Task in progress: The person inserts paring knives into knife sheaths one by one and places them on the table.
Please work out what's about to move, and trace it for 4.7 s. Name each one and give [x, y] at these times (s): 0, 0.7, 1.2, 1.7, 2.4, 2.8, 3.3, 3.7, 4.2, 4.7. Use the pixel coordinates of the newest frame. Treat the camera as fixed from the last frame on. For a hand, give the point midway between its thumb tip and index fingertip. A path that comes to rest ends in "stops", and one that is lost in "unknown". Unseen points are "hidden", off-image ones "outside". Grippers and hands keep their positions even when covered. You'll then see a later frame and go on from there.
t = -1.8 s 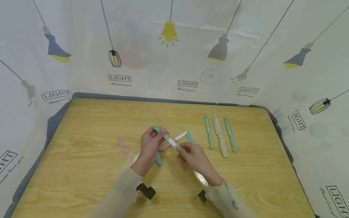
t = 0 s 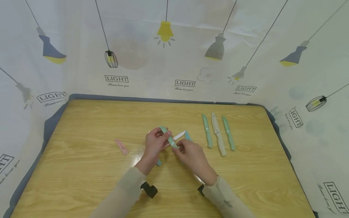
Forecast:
green paring knife: [174, 145] [196, 136] [199, 131] stops
green knife sheath: [167, 134] [191, 125] [196, 121] stops
pink knife sheath: [122, 147] [122, 147] [122, 147] [122, 147] [122, 147] [121, 147] [124, 151] [125, 145] [126, 139] [130, 134]
left hand: [170, 129] [162, 130] [150, 131] [134, 129] [118, 132] [121, 136] [126, 138] [126, 136] [128, 138] [134, 133]
right hand: [175, 146] [195, 137] [199, 136] [198, 133] [198, 132] [198, 133] [201, 135] [201, 136] [197, 134] [181, 139]

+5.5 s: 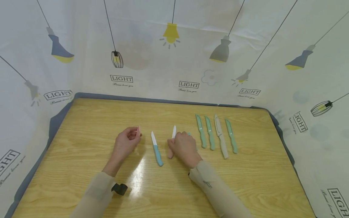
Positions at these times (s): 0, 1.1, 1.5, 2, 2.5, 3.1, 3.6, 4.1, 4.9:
pink paring knife: [173, 140] [172, 141] [174, 141] [179, 139] [183, 142] [185, 146] [184, 147] [184, 149] [180, 150]
pink knife sheath: [138, 133] [142, 134] [146, 135] [152, 135] [157, 136] [160, 132] stops
left hand: [143, 131] [146, 130] [149, 129] [155, 129] [159, 129] [164, 127] stops
right hand: [174, 143] [176, 142] [176, 142] [181, 140] [184, 144] [185, 146] [184, 146] [184, 147] [180, 149]

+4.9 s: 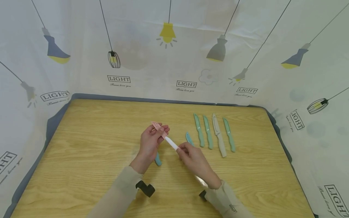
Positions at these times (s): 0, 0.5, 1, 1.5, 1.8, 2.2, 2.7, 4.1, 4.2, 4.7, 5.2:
pink paring knife: [178, 150] [178, 149] [176, 147] [175, 145] [175, 144] [174, 144] [176, 144] [176, 146] [176, 146] [191, 133] [192, 128]
pink knife sheath: [160, 130] [161, 130] [161, 130] [162, 130] [163, 130] [164, 131] [164, 130] [168, 134] [169, 134] [187, 123] [189, 119]
left hand: [164, 125] [165, 125] [165, 125] [166, 125] [167, 125] [168, 126] [167, 124] [172, 130] [172, 130] [164, 130] [156, 131]
right hand: [178, 148] [177, 147] [175, 145] [174, 144] [174, 143] [174, 142] [175, 143] [177, 146] [177, 146] [190, 134] [192, 130]

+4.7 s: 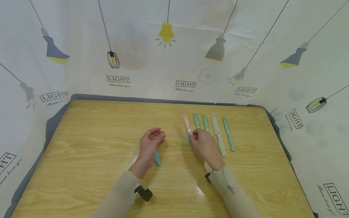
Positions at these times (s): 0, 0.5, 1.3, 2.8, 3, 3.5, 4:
blue knife sheath: [189, 140] [189, 140] [188, 142] [180, 140] [176, 140] [178, 144] [179, 144]
left hand: [163, 130] [156, 131] [155, 132] [152, 131] [155, 130] [170, 133] [177, 138]
right hand: [190, 134] [192, 130] [190, 132] [182, 141] [179, 142] [190, 134] [196, 135]

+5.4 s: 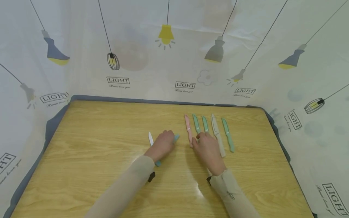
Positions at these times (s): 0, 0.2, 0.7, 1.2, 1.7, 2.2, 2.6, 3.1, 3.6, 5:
blue paring knife: [153, 145] [153, 145] [153, 145] [153, 145] [153, 145] [148, 148] [148, 148] [148, 149] [149, 149] [161, 146]
blue knife sheath: [175, 139] [174, 135] [163, 134] [144, 133] [136, 135] [133, 135] [131, 135] [130, 138] [131, 136] [137, 135]
left hand: [175, 140] [173, 136] [165, 131] [148, 130] [137, 129] [135, 129] [133, 129] [133, 128] [132, 128] [139, 126]
right hand: [195, 137] [192, 138] [184, 141] [175, 141] [162, 147] [155, 149] [155, 149] [156, 149] [157, 149] [165, 146]

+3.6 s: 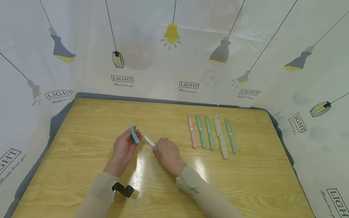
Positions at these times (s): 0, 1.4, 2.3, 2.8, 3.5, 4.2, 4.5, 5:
blue paring knife: [156, 148] [168, 146] [180, 147] [180, 150] [180, 150] [178, 148] stops
blue knife sheath: [134, 134] [140, 134] [153, 133] [157, 134] [157, 132] [161, 133] [163, 133] [165, 134]
left hand: [135, 127] [142, 125] [155, 126] [158, 127] [158, 126] [162, 127] [164, 127] [166, 129]
right hand: [159, 148] [168, 145] [178, 147] [180, 149] [180, 150] [178, 148] stops

